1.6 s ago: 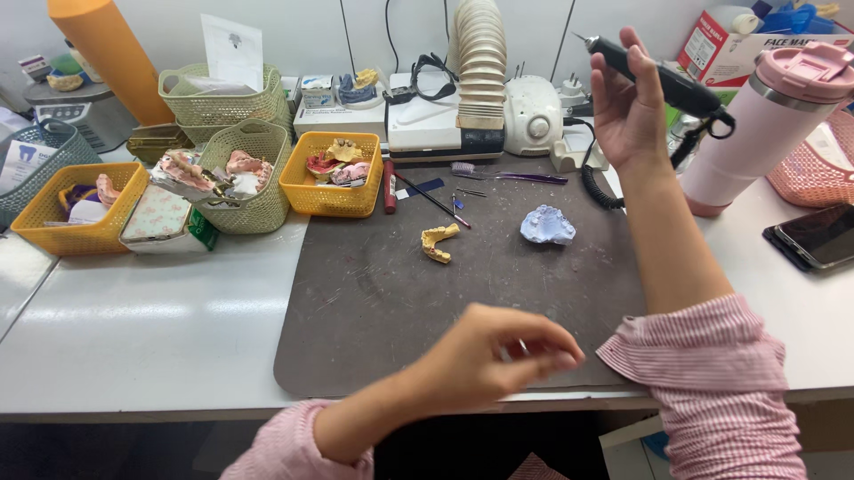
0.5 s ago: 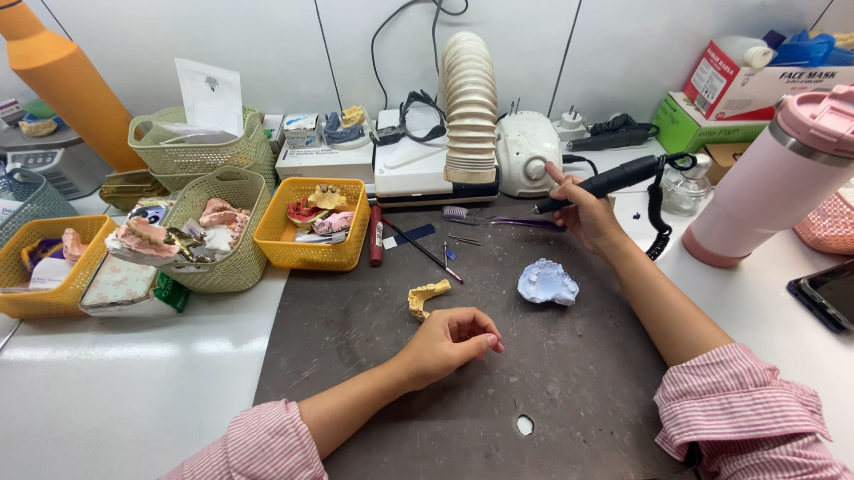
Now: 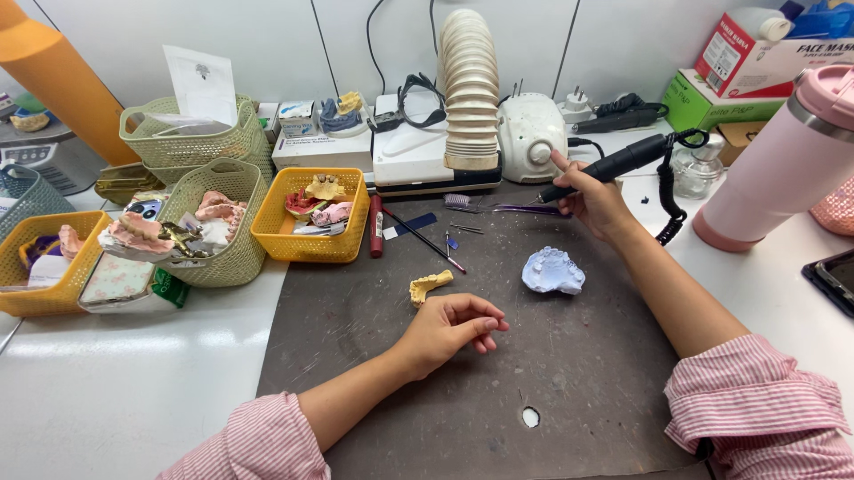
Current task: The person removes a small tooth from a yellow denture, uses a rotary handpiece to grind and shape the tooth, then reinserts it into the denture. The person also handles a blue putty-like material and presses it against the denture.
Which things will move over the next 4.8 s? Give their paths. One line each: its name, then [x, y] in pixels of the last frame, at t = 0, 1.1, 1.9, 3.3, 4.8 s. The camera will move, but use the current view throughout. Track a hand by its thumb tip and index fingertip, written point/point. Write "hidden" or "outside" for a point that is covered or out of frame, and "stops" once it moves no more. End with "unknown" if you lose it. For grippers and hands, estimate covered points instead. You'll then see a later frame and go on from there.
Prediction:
black rotary handpiece: [614, 165] [622, 177] [619, 179] [654, 393] [603, 417]
small artificial tooth: hidden [502, 317] [486, 318] [507, 348] [517, 379]
left hand: [493, 321]/[502, 317] [500, 325]/[505, 308] [483, 324]/[496, 309] [493, 351]/[505, 332] [506, 382]/[512, 373]
right hand: [561, 178]/[564, 179] [572, 176]/[584, 185] [573, 176]/[583, 184] [567, 394]/[576, 360] [552, 413]/[573, 381]

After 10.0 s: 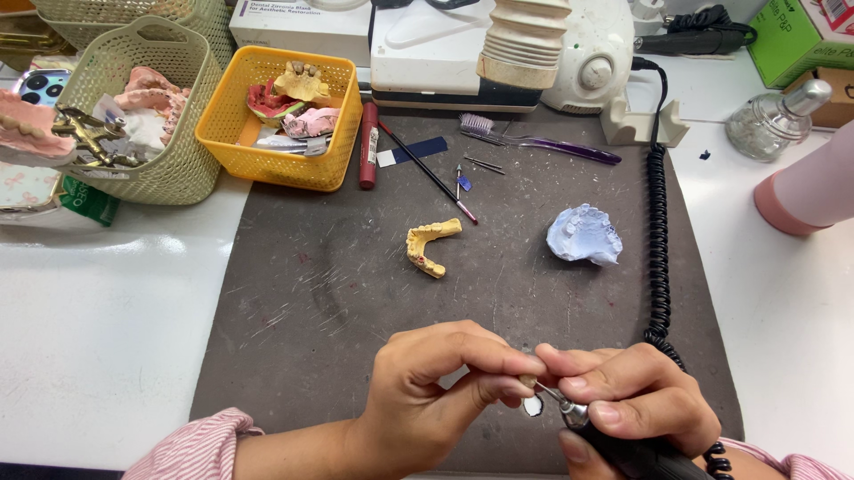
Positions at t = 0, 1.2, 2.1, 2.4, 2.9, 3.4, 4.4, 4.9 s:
black rotary handpiece: [638, 453] [631, 457] [647, 451] [650, 450] [650, 447] [649, 447] [651, 436] [728, 434]
small artificial tooth: [527, 381] [529, 388] [531, 374] [529, 369] [526, 363] [525, 359] [526, 336] [519, 353]
left hand: [516, 380]/[527, 367] [514, 389]/[533, 376] [519, 375]/[536, 358] [517, 372]/[540, 358] [518, 365]/[536, 354] [516, 363]/[535, 349] [509, 348]/[521, 330] [497, 365]/[511, 345]
right hand: [558, 423]/[598, 411] [557, 429]/[599, 418] [565, 415]/[604, 400] [568, 415]/[603, 396] [564, 410]/[593, 387] [563, 408]/[591, 385] [560, 400]/[601, 371] [608, 354]/[657, 331]

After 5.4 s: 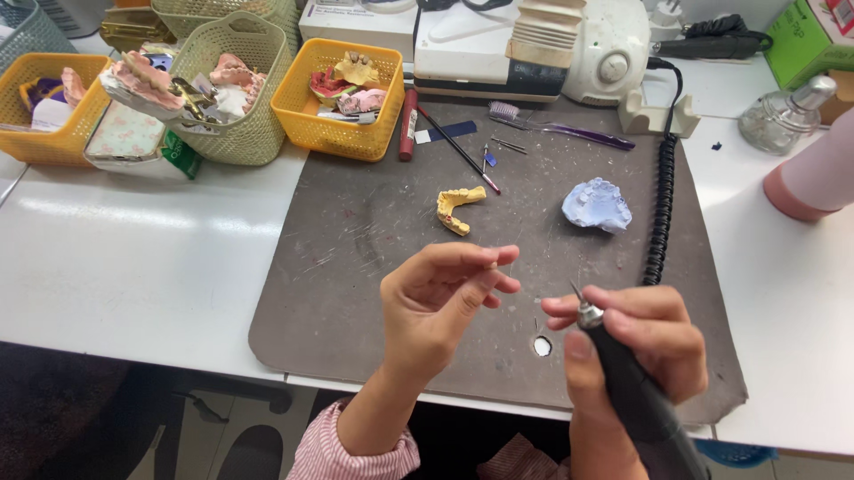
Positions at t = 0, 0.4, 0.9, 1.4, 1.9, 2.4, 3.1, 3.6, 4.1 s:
black rotary handpiece: [638, 400] [602, 391] [588, 393] [595, 397] [597, 390] [586, 394] stops
small artificial tooth: [521, 293] [512, 297] [511, 302] [514, 318] stops
left hand: [490, 279]/[492, 256] [510, 311]/[504, 293] [510, 312]/[513, 289] [518, 321]/[517, 298] [524, 318]/[517, 297] [523, 318]/[512, 297] stops
right hand: [573, 332]/[619, 317] [537, 351]/[575, 334] [523, 362]/[562, 342] [534, 373]/[574, 347] [543, 364]/[581, 347] [538, 369]/[571, 353] [534, 368]/[565, 352] stops

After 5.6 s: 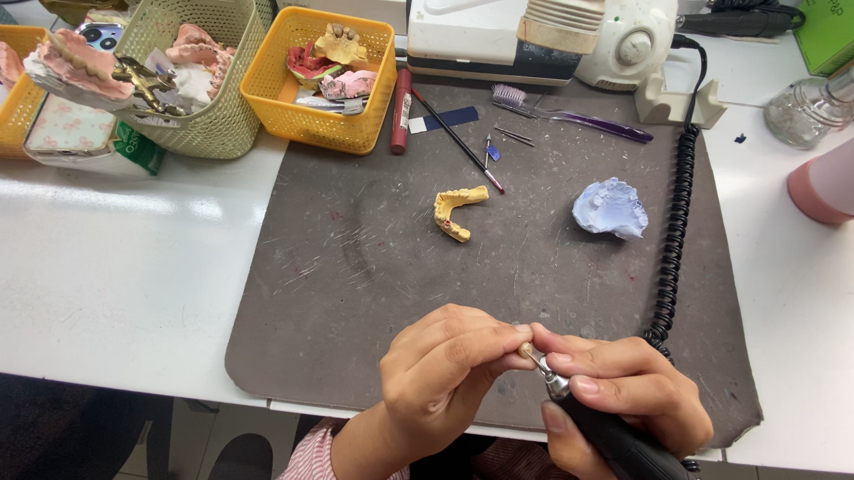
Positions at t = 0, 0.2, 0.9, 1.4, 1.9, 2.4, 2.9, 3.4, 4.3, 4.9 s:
black rotary handpiece: [614, 435] [639, 433] [617, 437] [625, 441] [605, 446] [636, 437] [623, 449] [624, 447] [614, 447] [590, 447]
small artificial tooth: [526, 349] [525, 346] [523, 337] [519, 335] [515, 333] [512, 329] [509, 326] [520, 334] [522, 353] [520, 352]
left hand: [528, 355]/[517, 333] [527, 350]/[520, 329] [524, 344]/[536, 314] [523, 339]/[526, 323] [519, 339]/[512, 318] [519, 328]/[526, 301] [503, 333]/[514, 302] [508, 333]/[521, 317] [523, 358]/[524, 340] [515, 356]/[524, 342]
right hand: [543, 397]/[581, 380] [567, 400]/[605, 379] [551, 399]/[588, 384] [551, 399]/[586, 384] [530, 401]/[565, 388] [547, 400]/[569, 372] [546, 415]/[571, 393] [547, 407]/[572, 386] [544, 410]/[592, 395] [521, 406]/[568, 396]

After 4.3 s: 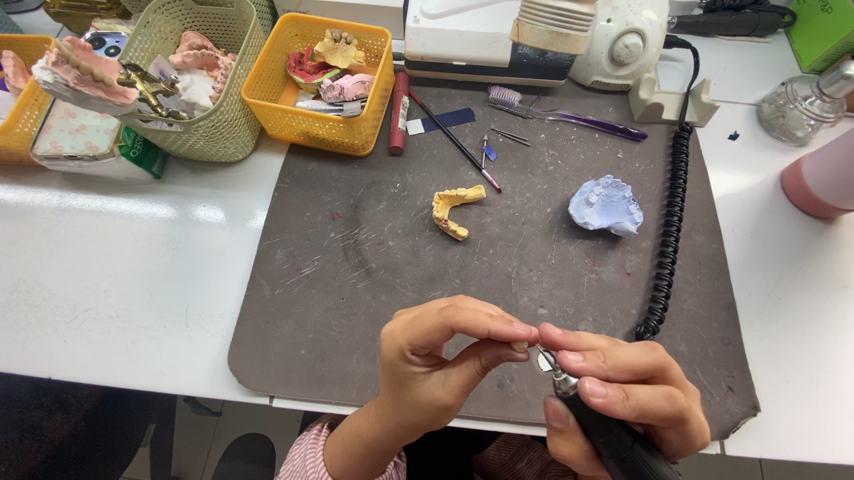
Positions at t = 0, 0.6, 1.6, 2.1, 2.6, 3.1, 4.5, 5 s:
black rotary handpiece: [611, 436] [587, 437] [592, 439] [588, 436] [588, 434] [590, 435] [600, 437] [597, 437]
left hand: [520, 351]/[521, 332] [512, 350]/[521, 335] [506, 349]/[520, 335] [507, 343]/[519, 330] stops
right hand: [542, 402]/[588, 385] [519, 399]/[564, 386] [525, 400]/[571, 386] [517, 395]/[564, 382] [517, 392]/[562, 378] [518, 393]/[563, 376] [526, 393]/[571, 379] [526, 395]/[570, 378]

